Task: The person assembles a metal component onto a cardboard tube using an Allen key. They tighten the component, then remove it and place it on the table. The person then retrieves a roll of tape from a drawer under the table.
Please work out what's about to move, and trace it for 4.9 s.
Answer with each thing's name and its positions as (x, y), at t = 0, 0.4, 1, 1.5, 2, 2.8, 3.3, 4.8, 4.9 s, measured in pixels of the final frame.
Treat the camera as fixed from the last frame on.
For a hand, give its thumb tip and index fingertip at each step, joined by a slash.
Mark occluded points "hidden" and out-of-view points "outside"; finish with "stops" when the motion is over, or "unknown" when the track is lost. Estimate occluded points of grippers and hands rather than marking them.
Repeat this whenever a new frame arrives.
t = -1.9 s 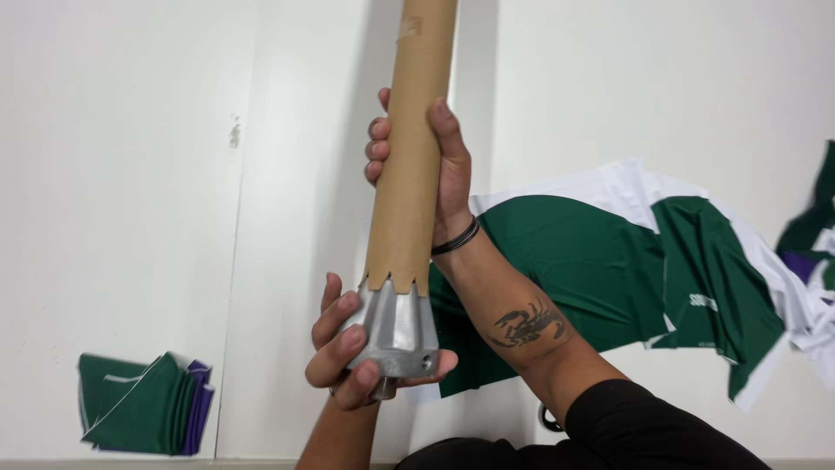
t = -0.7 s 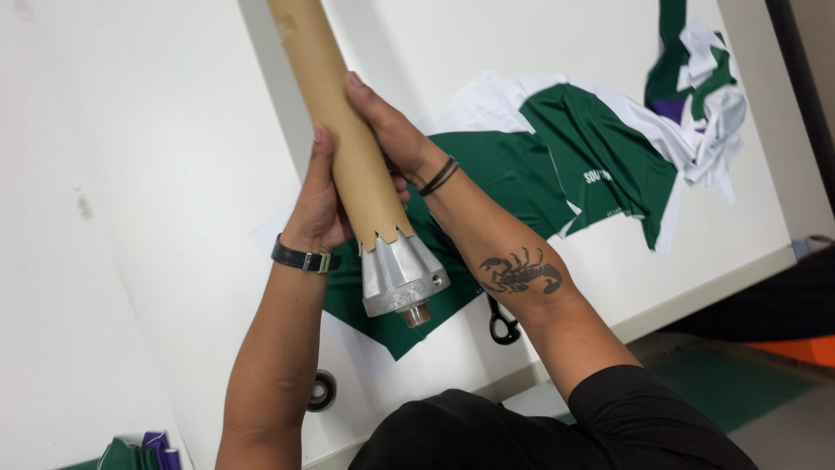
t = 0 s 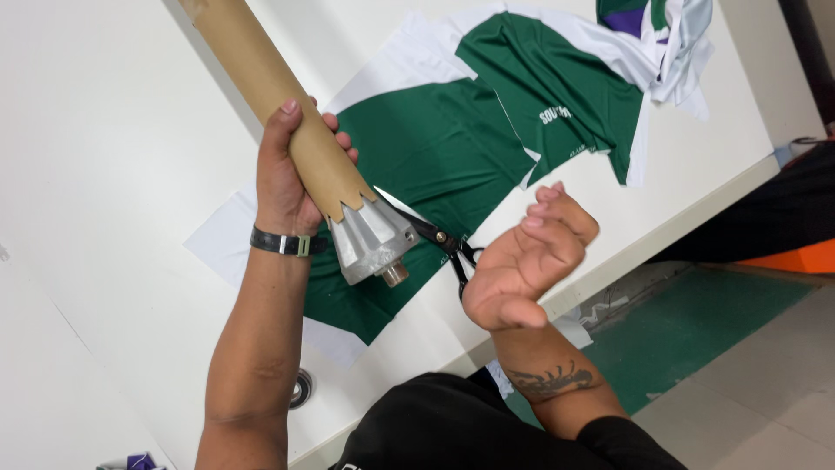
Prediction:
long brown cardboard tube on a shaft: (278, 102) (256, 113) (291, 77) (311, 92) (347, 112) (272, 84) (241, 106) (265, 211) (272, 230)
ribbed metal cone: (370, 239) (347, 245) (388, 216) (393, 211) (413, 207) (369, 231) (327, 235) (315, 261) (317, 275)
left hand: (290, 103)/(314, 103) (255, 105)/(284, 107) (309, 66)/(334, 78) (319, 73)/(335, 82) (348, 83)/(355, 90) (318, 103)/(321, 105) (265, 101)/(276, 119) (268, 294)/(299, 280) (268, 304)/(300, 290)
right hand: (537, 325)/(521, 222) (383, 251)/(370, 189) (367, 257)/(416, 200) (367, 247)/(426, 189) (368, 234)/(444, 173) (359, 286)/(365, 155) (341, 268)/(296, 188) (343, 285)/(283, 181) (348, 299)/(287, 197)

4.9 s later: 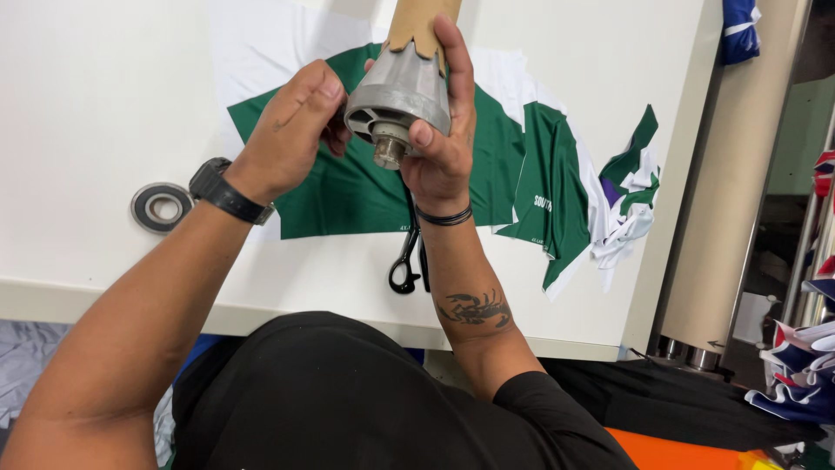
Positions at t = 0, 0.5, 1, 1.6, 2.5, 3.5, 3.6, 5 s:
long brown cardboard tube on a shaft: (424, 21) (446, 23) (444, 18) (449, 8) outside outside outside outside
ribbed metal cone: (399, 97) (415, 119) stops
left hand: (330, 76)/(336, 110) (340, 109)/(360, 135) (332, 128)/(349, 122) (356, 111)/(354, 123) (320, 90)/(345, 110) (352, 128)/(353, 106) (324, 81)/(361, 115) (370, 132)/(363, 152)
right hand: (419, 129)/(439, 23) (442, 150)/(459, 38) (448, 151)/(465, 35) (452, 146)/(468, 28) (438, 145)/(458, 32) (440, 143)/(459, 33) stops

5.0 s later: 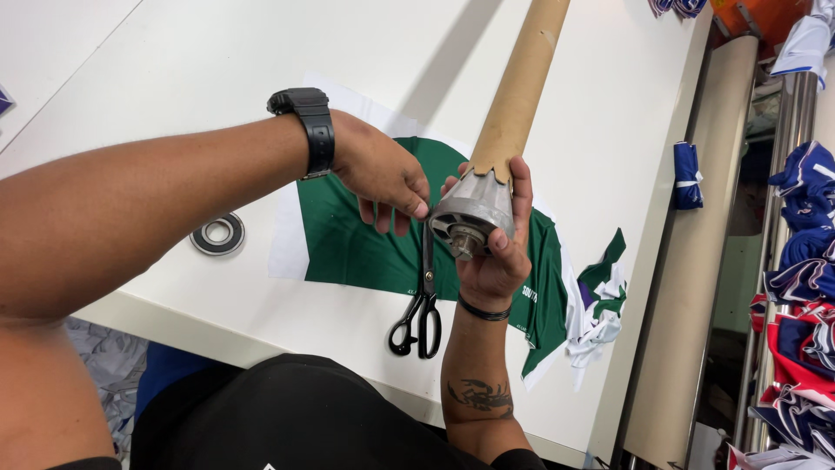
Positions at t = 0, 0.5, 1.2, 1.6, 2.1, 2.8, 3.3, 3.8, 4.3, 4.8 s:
long brown cardboard tube on a shaft: (521, 84) (518, 90) (538, 96) (535, 138) (507, 123) (489, 90) (433, 131) (486, 66) (492, 73) (422, 122)
ribbed metal cone: (474, 210) (477, 208) (478, 223) (479, 245) (455, 247) (380, 296) (405, 319) (419, 307) (430, 311) (287, 309)
left hand: (425, 211)/(411, 224) (433, 213)/(421, 226) (520, 118)/(511, 134) (523, 152)/(506, 153) (491, 162)/(479, 160) (461, 144)/(452, 148) (437, 150)/(426, 154) (431, 149)/(410, 141) (433, 157)/(398, 131) (269, 274)/(317, 276)
right hand: (496, 234)/(515, 155) (500, 234)/(519, 154) (487, 250)/(500, 182) (484, 283)/(502, 213) (497, 272)/(454, 225) (418, 309)/(375, 264) (444, 333)/(401, 291) (454, 325)/(411, 286) (467, 328)/(422, 289) (406, 387)/(394, 319)

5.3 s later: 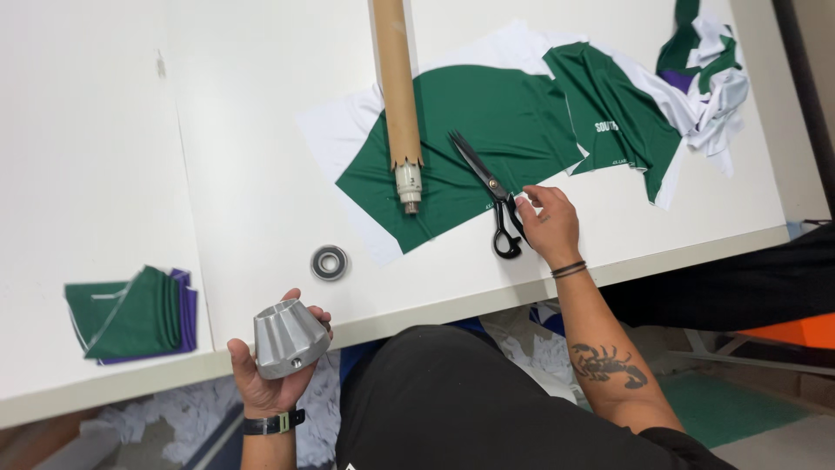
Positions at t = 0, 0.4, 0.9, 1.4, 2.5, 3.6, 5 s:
ribbed metal cone: (290, 338) (265, 302) (243, 266) (229, 267) (131, 460) (493, 261) (417, 284)
left hand: (228, 344)/(296, 295) (212, 305)/(271, 269) (201, 274)/(245, 242) (205, 249)/(238, 225) outside/(123, 438) (507, 262)/(488, 241) (412, 298)/(407, 239)
right hand: (518, 200)/(525, 190) (498, 208)/(515, 196) (491, 207)/(512, 195) (561, 204)/(561, 198) (396, 219)/(389, 211) (559, 260)/(563, 250) (691, 202)/(699, 192)

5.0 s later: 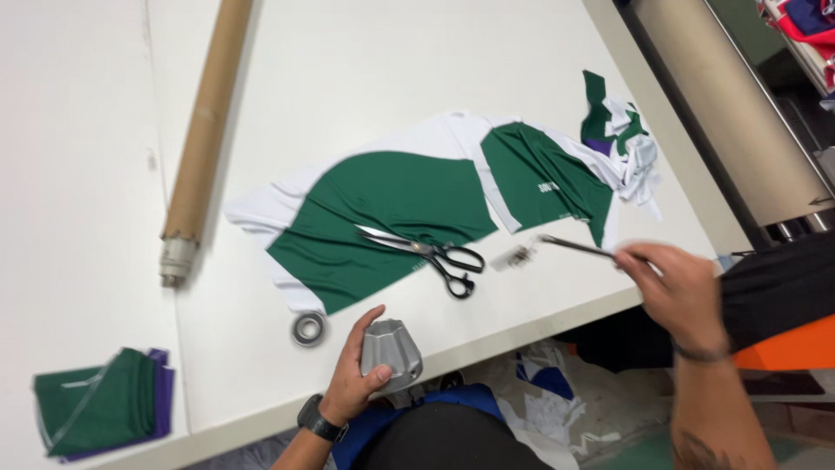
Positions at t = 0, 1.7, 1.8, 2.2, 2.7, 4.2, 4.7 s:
ribbed metal cone: (390, 355) hidden hidden (306, 272) (409, 259) (530, 218) (527, 217)
black Allen keys: (584, 248) outside outside outside hidden hidden hidden
right hand: (618, 257)/(624, 249) (326, 1)/outside (321, 10)/outside (377, 85)/(387, 56) (427, 279)/(418, 237) (511, 210)/(551, 194) (510, 211)/(549, 196)

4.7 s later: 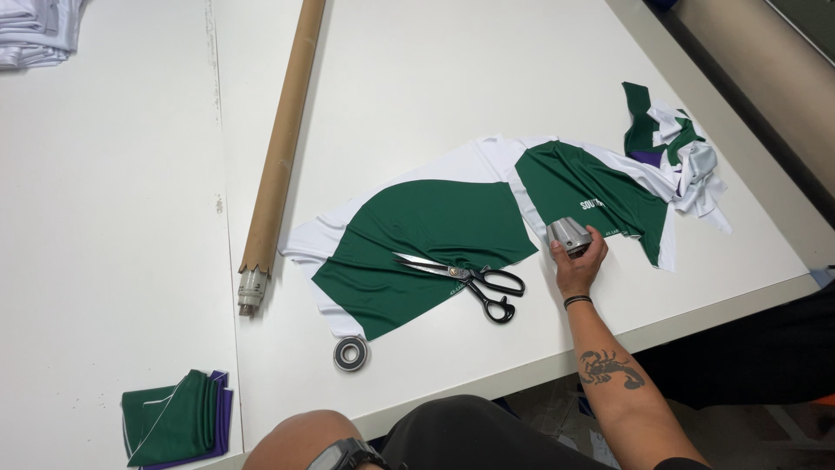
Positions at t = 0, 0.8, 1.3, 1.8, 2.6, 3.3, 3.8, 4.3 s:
long brown cardboard tube on a shaft: (284, 138) (284, 138) (284, 138) (284, 138) (284, 138) (284, 138) (284, 138) (271, 165)

